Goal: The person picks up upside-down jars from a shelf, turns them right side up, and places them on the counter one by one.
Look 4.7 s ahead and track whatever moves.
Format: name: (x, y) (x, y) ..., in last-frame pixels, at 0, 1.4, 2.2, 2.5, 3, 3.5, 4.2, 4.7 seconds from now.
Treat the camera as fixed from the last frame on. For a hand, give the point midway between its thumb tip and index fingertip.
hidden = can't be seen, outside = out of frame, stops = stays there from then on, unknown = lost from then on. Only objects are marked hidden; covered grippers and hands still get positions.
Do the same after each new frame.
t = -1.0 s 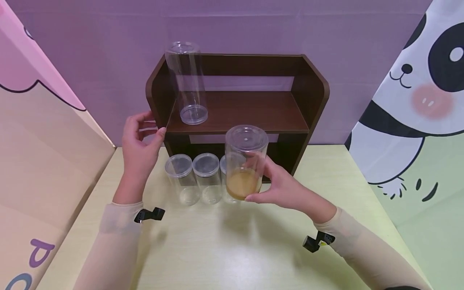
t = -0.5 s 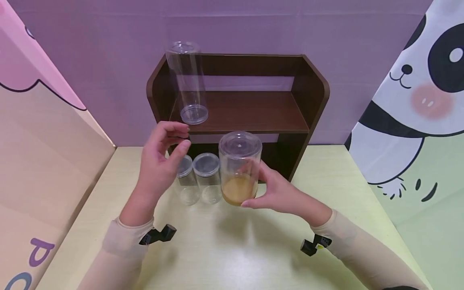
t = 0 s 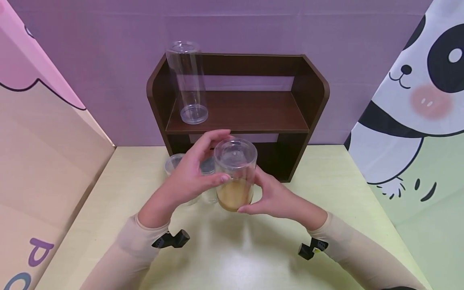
left hand: (225, 153) (215, 158) (204, 169) (203, 171) (202, 170) (207, 175) (211, 185) (217, 192)
right hand: (229, 188) (241, 184) (254, 168) (255, 165) (255, 164) (260, 156) (258, 154) (254, 157)

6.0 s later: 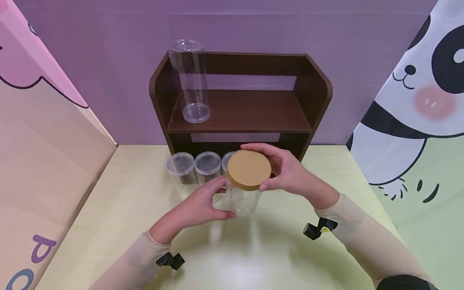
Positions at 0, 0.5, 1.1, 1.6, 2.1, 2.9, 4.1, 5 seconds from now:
clear jar with tan lid: (246, 183) (250, 181) (254, 180) (256, 180) (258, 178) (265, 170) (263, 172) (261, 179)
left hand: (231, 198) (221, 187) (166, 135) (159, 121) stops
right hand: (243, 166) (248, 164) (252, 163) (253, 163) (256, 161) (260, 155) (258, 159) (256, 166)

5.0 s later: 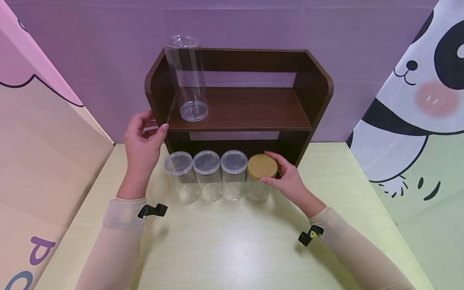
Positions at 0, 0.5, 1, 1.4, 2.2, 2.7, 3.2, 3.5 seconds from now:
right hand: (255, 165) (255, 167) (255, 167) (254, 166) (261, 153) (239, 127) (217, 110) (205, 104)

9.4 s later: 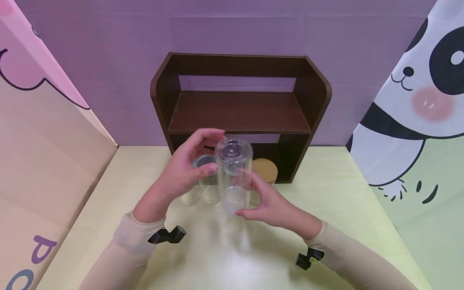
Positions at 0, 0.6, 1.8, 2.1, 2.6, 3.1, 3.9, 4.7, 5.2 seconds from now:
tall clear jar with clear lid: (234, 175) (232, 180) (232, 174) (234, 173) (236, 170) (236, 169) (242, 170) (247, 171) (247, 175)
left hand: (216, 149) (233, 159) (202, 160) (198, 165) (197, 172) (199, 172) (206, 181) (220, 191) (229, 196)
right hand: (229, 192) (227, 195) (248, 183) (254, 176) (260, 167) (262, 163) (267, 154) (255, 147) (246, 154)

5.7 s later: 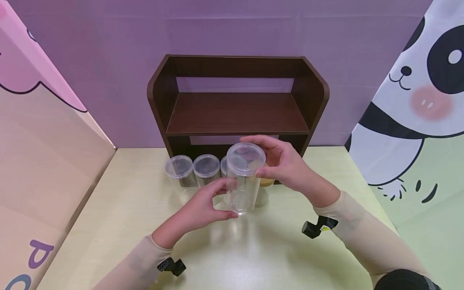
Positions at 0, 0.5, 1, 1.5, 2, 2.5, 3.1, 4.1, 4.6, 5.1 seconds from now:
tall clear jar with clear lid: (244, 178) (246, 178) (251, 179) (256, 179) (259, 180) (264, 180) (286, 178) (292, 172) (288, 174) (286, 178)
left hand: (232, 198) (231, 196) (197, 165) (157, 134) (160, 122) stops
right hand: (240, 155) (242, 156) (247, 157) (250, 157) (253, 158) (259, 158) (283, 157) (291, 151) (288, 156) (284, 162)

